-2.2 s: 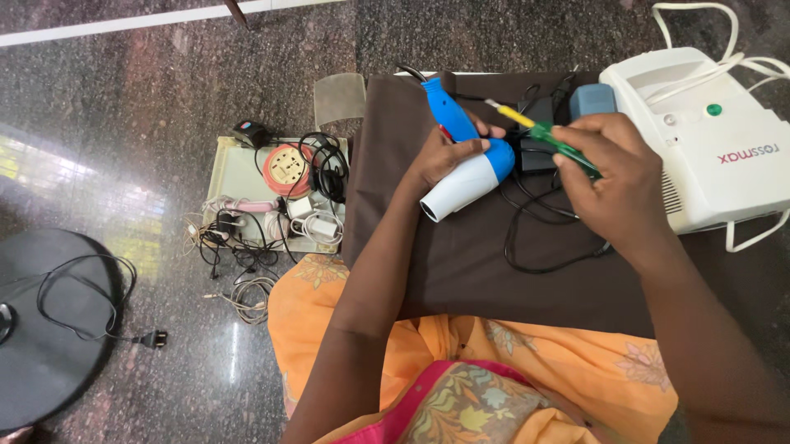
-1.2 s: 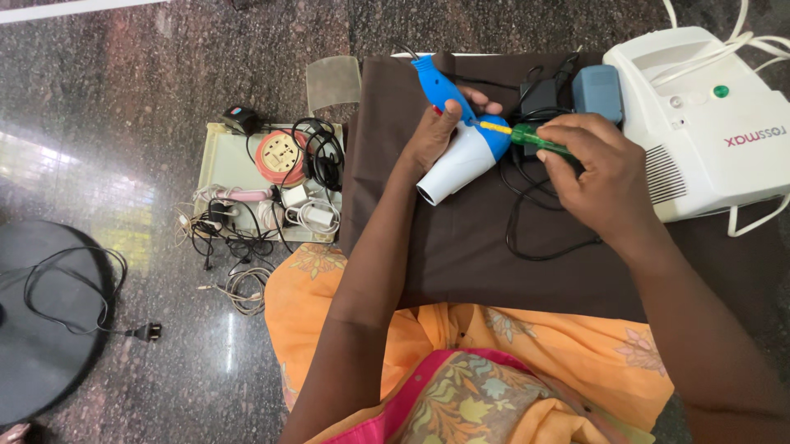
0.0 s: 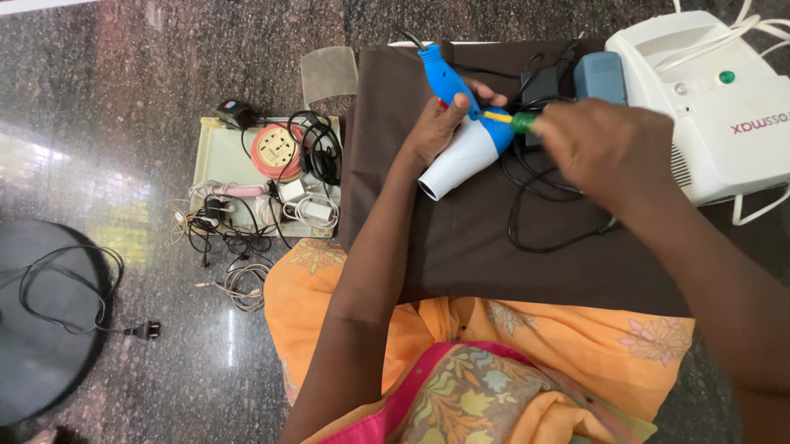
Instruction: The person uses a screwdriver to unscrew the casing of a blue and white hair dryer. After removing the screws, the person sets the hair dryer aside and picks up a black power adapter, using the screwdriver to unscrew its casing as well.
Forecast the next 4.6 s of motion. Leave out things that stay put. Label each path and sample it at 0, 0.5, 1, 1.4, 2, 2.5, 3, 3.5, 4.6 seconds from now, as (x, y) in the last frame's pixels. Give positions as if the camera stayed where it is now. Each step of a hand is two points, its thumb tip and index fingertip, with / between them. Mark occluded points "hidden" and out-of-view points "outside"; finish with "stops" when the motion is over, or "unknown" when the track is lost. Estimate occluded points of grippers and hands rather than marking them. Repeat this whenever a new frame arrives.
green and yellow screwdriver: (523, 122) (528, 113) (537, 96) (522, 206) (538, 212) (584, 153) (530, 146) (521, 120) (537, 115)
left hand: (461, 101)/(484, 95) (463, 101)/(486, 95) (462, 99)/(483, 94) (469, 103)/(491, 100) (470, 102)/(492, 101) (468, 103)/(490, 100) (465, 102)/(489, 97) (467, 103)/(489, 99) (486, 107)/(482, 96)
right hand: (544, 124)/(556, 119) (570, 123)/(567, 102) (583, 101)/(585, 59) (535, 117)/(550, 121) (542, 239)/(556, 212) (608, 185)/(603, 156) (558, 168)/(552, 141) (556, 147)/(541, 130) (574, 129)/(585, 116)

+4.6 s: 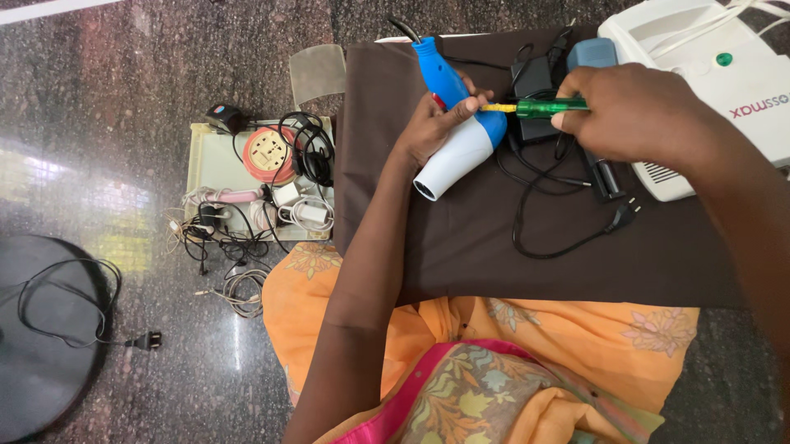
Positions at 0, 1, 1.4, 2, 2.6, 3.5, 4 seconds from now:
green and yellow screwdriver: (528, 109) (525, 111) (514, 100) (515, 105) (538, 123) (512, 91) (515, 64)
left hand: (476, 102)/(472, 91) (444, 79)/(461, 60) (458, 88)/(452, 57) (461, 89)/(454, 59) (467, 95)/(461, 63) (476, 101)/(469, 64) (475, 102)/(467, 66)
right hand: (566, 121)/(577, 108) (551, 113)/(547, 103) (543, 112)/(541, 81) (549, 118)/(550, 94) (560, 140)/(560, 108) (536, 118)/(538, 78) (541, 48)/(554, 36)

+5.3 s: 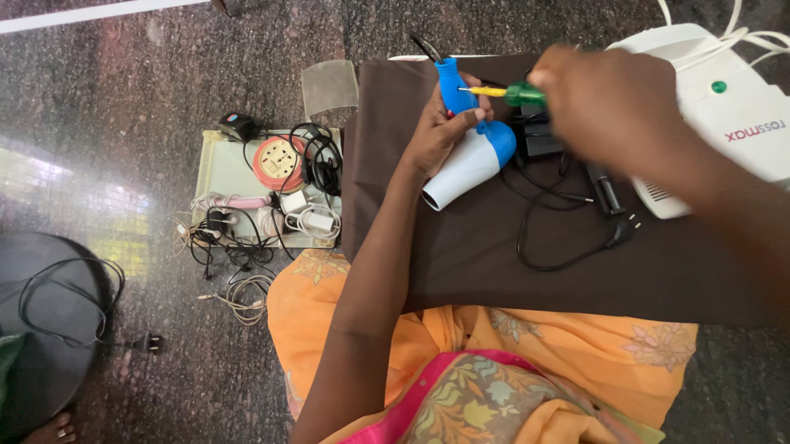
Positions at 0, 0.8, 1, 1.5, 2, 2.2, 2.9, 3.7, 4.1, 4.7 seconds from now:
green and yellow screwdriver: (517, 95) (521, 103) (491, 105) (535, 86) (509, 86) (535, 82) (527, 97) (530, 96) (513, 87) (526, 110)
right hand: (546, 82)/(557, 81) (520, 122)/(525, 105) (529, 135)/(514, 112) (547, 66)/(583, 96) (538, 95)/(539, 85) (535, 67)/(548, 76) (539, 83)/(570, 113) (545, 128)/(556, 68) (545, 97)/(560, 75) (544, 108)/(545, 97)

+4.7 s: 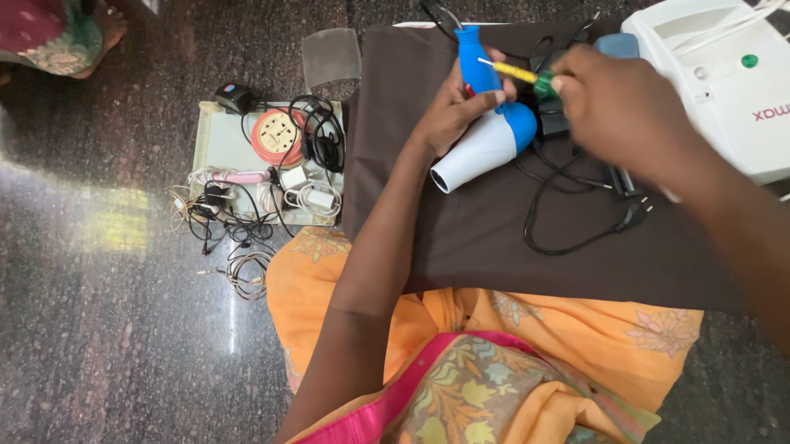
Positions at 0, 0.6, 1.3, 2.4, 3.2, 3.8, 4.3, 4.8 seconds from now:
blue and white hair dryer: (492, 123) (497, 121) (508, 62) (647, 100) (607, 127) stops
green and yellow screwdriver: (541, 81) (552, 63) (671, 155) (695, 190) (675, 171) (537, 190) (523, 205) (530, 231)
left hand: (502, 97)/(498, 55) (505, 97)/(501, 55) (477, 12)/outside (637, 83)/(690, 37) (545, 186)/(561, 139) (331, 144)/(330, 131) (188, 124)/(184, 126) (127, 101)/(113, 114)
right hand: (561, 80)/(561, 68) (574, 60)/(570, 52) (661, 175)/(671, 158) (680, 200)/(695, 189) (662, 183)/(672, 175) (532, 200)/(544, 189) (517, 221)/(526, 208) (524, 244)/(534, 231)

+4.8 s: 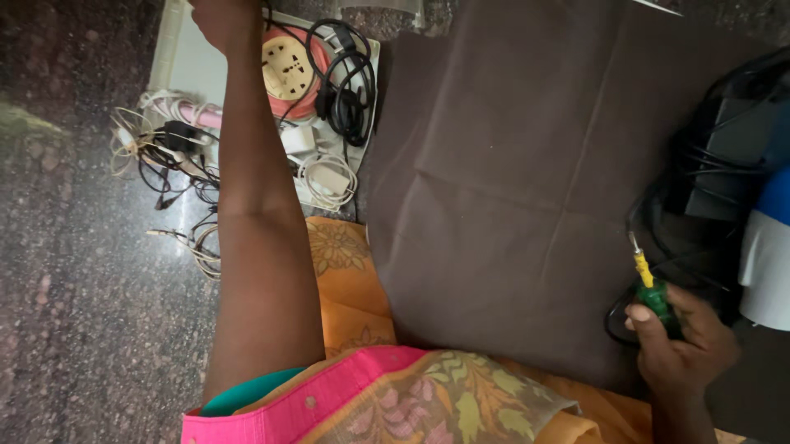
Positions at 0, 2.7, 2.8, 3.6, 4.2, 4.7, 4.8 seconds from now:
green and yellow screwdriver: (650, 292) hidden hidden (700, 196) (592, 236) outside (690, 9)
black power adapter with cord: hidden hidden hidden (513, 65) (403, 44) (629, 170) (626, 154)
right hand: (638, 303)/(654, 294) (744, 404)/(731, 389) (781, 400)/(767, 385) (659, 223)/(646, 194) (581, 258)/(577, 236) (668, 20)/(678, 14) (657, 37)/(665, 25)

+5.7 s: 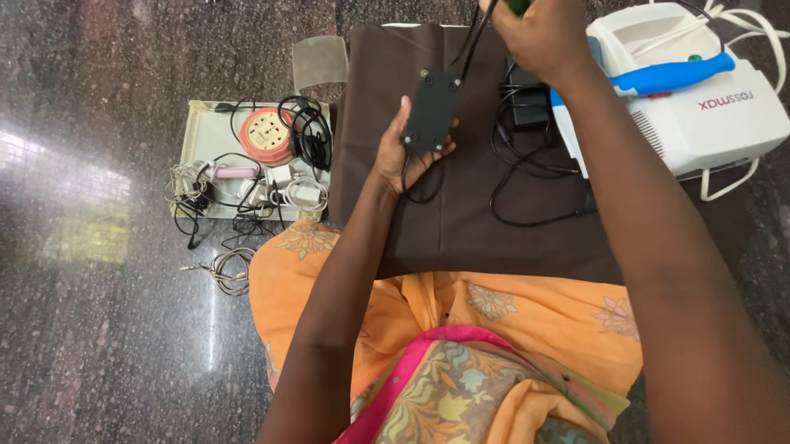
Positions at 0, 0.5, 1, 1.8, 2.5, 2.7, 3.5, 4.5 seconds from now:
green and yellow screwdriver: (517, 5) (584, 78) (514, 92) (492, 47) (536, 170) (538, 146) (507, 131) (498, 139)
black power adapter with cord: (431, 111) (437, 118) (431, 113) (439, 122) (441, 57) (443, 63) (453, 72) (458, 73)
left hand: (400, 97)/(445, 109) (406, 101)/(451, 110) (399, 100)/(445, 109) (409, 104)/(452, 111) (417, 45)/(444, 42) (408, 51)/(454, 55) (421, 53)/(461, 62) (425, 52)/(461, 50)
right hand: (497, 5)/(512, 16) (555, 94)/(557, 73) (509, 108)/(494, 96) (492, 58)/(482, 41) (555, 184)/(561, 159) (555, 160)/(566, 142) (525, 149)/(533, 135) (510, 164)/(512, 138)

